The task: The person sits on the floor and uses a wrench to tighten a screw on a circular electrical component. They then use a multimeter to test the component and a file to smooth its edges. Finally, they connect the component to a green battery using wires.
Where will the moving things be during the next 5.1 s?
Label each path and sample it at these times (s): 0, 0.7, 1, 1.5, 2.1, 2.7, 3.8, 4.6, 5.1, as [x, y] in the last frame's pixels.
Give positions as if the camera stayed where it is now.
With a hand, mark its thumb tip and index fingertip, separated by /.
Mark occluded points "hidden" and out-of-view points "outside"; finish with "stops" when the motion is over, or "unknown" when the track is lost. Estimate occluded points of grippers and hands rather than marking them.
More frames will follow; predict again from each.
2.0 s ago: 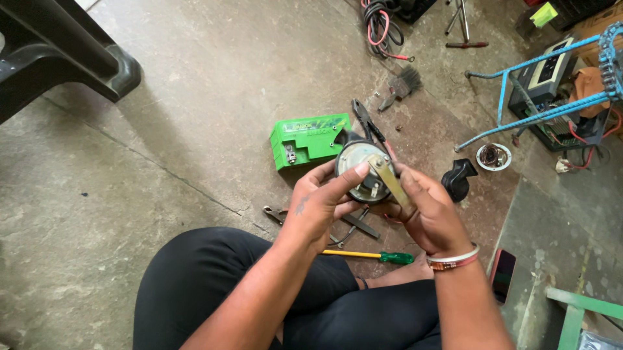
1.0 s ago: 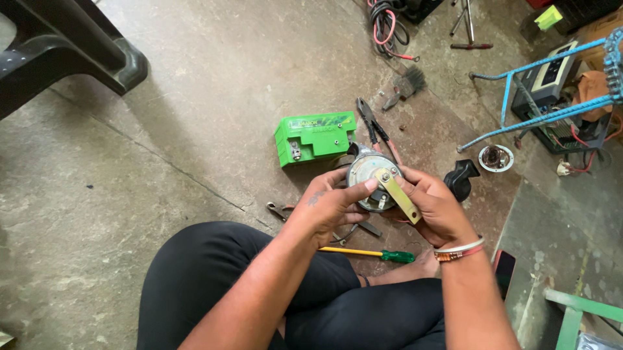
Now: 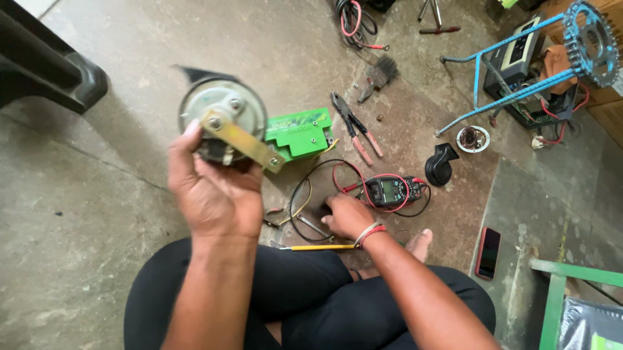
round horn with brass bracket: [223, 117] [311, 132] [331, 143] [338, 147] [285, 131] [259, 134] [281, 145] stops
yellow wire with alligator clip: [281, 220] [281, 220] [281, 220] [281, 220] [281, 220] [278, 215] [293, 184] stops
left hand: [192, 130]/[210, 108] [294, 151]/[296, 118] [309, 156]/[318, 129] [330, 165]/[327, 138] [287, 142]/[276, 127] [274, 130]/[251, 119] [307, 155]/[271, 129] [304, 156]/[281, 133] [306, 156]/[284, 136]
right hand: [324, 221]/[329, 208] [326, 153]/[326, 148] [323, 154]/[327, 144] [333, 207]/[333, 204] [306, 215]/[305, 211] [267, 228]/[271, 200] [274, 195]/[288, 176] [272, 195]/[287, 183] [271, 193]/[285, 181]

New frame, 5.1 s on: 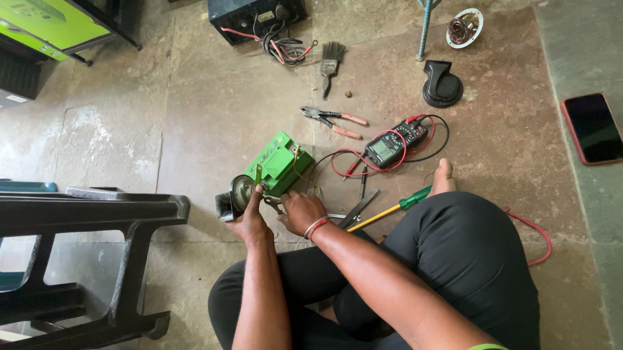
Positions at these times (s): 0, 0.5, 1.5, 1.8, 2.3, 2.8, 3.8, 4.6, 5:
round horn with brass bracket: [241, 194] [238, 196] [243, 189] [241, 190] [241, 191] [241, 189] [243, 190] [234, 191] [249, 180]
yellow wire with alligator clip: [274, 203] [274, 202] [275, 199] [273, 200] [272, 201] [272, 200] [274, 200] [285, 201] [297, 233]
left hand: [259, 188]/[242, 188] [257, 188]/[237, 188] [263, 184]/[244, 183] [261, 184]/[242, 184] [261, 185]/[242, 185] [260, 183]/[242, 184] [261, 183]/[242, 184] [245, 186]/[229, 184] [251, 188]/[236, 175]
right hand: [279, 218]/[286, 204] [278, 217]/[286, 203] [278, 214]/[286, 200] [276, 215]/[284, 200] [277, 217]/[284, 203] [275, 217]/[283, 205] [276, 216]/[285, 201] [279, 220]/[284, 205] [267, 178]/[261, 160]

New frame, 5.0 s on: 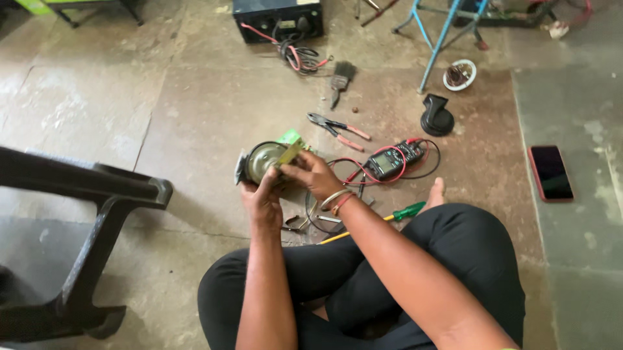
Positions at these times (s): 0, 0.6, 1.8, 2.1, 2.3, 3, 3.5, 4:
round horn with brass bracket: [267, 163] [264, 173] [278, 199] [279, 194] [269, 183] [254, 185] [243, 185] [252, 182]
yellow wire with alligator clip: [294, 226] [294, 226] [294, 226] [294, 226] [294, 226] [294, 226] [284, 231] [284, 204]
left hand: [270, 171]/[255, 156] [257, 181]/[252, 164] [284, 211]/[274, 199] [276, 201]/[278, 198] [263, 188]/[267, 180] [247, 182]/[251, 183] [242, 181]/[230, 181] [251, 183]/[240, 180]
right hand: [285, 166]/[280, 149] [277, 177]/[266, 153] [278, 202]/[269, 182] [281, 181]/[273, 172] [286, 178]/[276, 171] [284, 191]/[283, 187] [296, 241]/[293, 225] [285, 216]/[292, 203]

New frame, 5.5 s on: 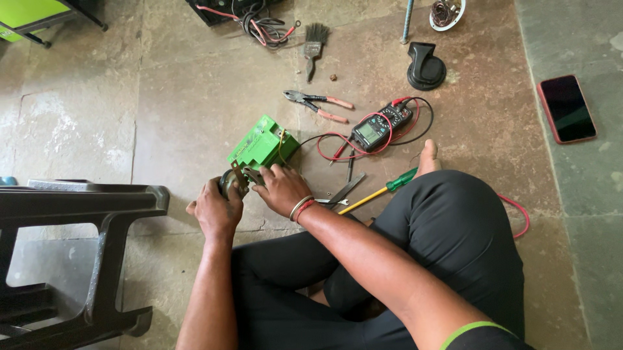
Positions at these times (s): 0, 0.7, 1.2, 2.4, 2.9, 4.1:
round horn with brass bracket: [233, 183] [235, 182] [229, 184] [234, 182] [236, 182] [215, 194]
yellow wire with alligator clip: [253, 176] [255, 175] [254, 172] [254, 176] [254, 178] [269, 225]
left hand: [232, 185]/[222, 181] [233, 185]/[224, 179] [229, 185]/[219, 179] [232, 186]/[224, 178] [234, 187]/[226, 178] [203, 210]/[206, 195]
right hand: [254, 188]/[262, 169] [256, 185]/[264, 167] [255, 183]/[263, 164] [258, 188]/[263, 167] [259, 188]/[264, 168] [331, 193]/[331, 183]

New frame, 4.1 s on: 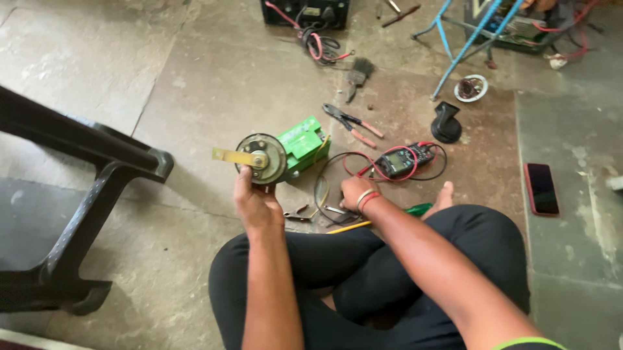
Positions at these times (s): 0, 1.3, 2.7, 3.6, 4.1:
round horn with brass bracket: [260, 159] [286, 158] [297, 165] stops
left hand: [244, 170]/[249, 156] [269, 163]/[274, 149] [283, 168]/[291, 156] [277, 168]/[285, 154] [280, 167]/[285, 151]
right hand: [345, 203]/[346, 194] [337, 151]/[331, 146] [322, 165]/[318, 154] [319, 165]/[315, 154] [319, 166]/[318, 158]

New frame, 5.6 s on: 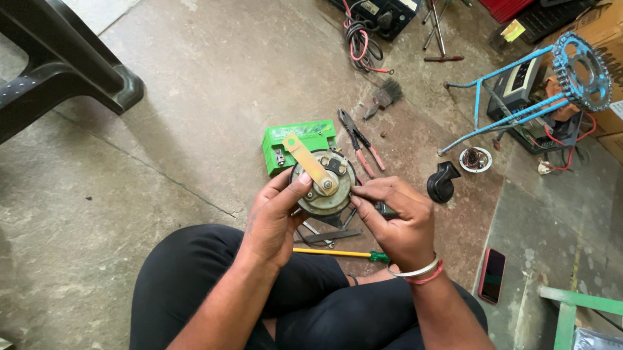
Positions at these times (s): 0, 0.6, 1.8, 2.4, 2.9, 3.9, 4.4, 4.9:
round horn with brass bracket: [324, 183] [325, 182] [326, 182] [326, 182] [326, 182] [318, 174] stops
left hand: [303, 178]/[313, 167] [305, 177]/[315, 167] [304, 177]/[316, 168] [304, 177]/[315, 167] [303, 176]/[315, 166] [289, 171]/[303, 164] stops
right hand: [357, 200]/[358, 189] [355, 199]/[361, 190] [354, 200]/[362, 191] [355, 199]/[363, 190] [357, 200]/[363, 187] [343, 202]/[349, 173] [329, 216]/[343, 170] [333, 214]/[348, 172]

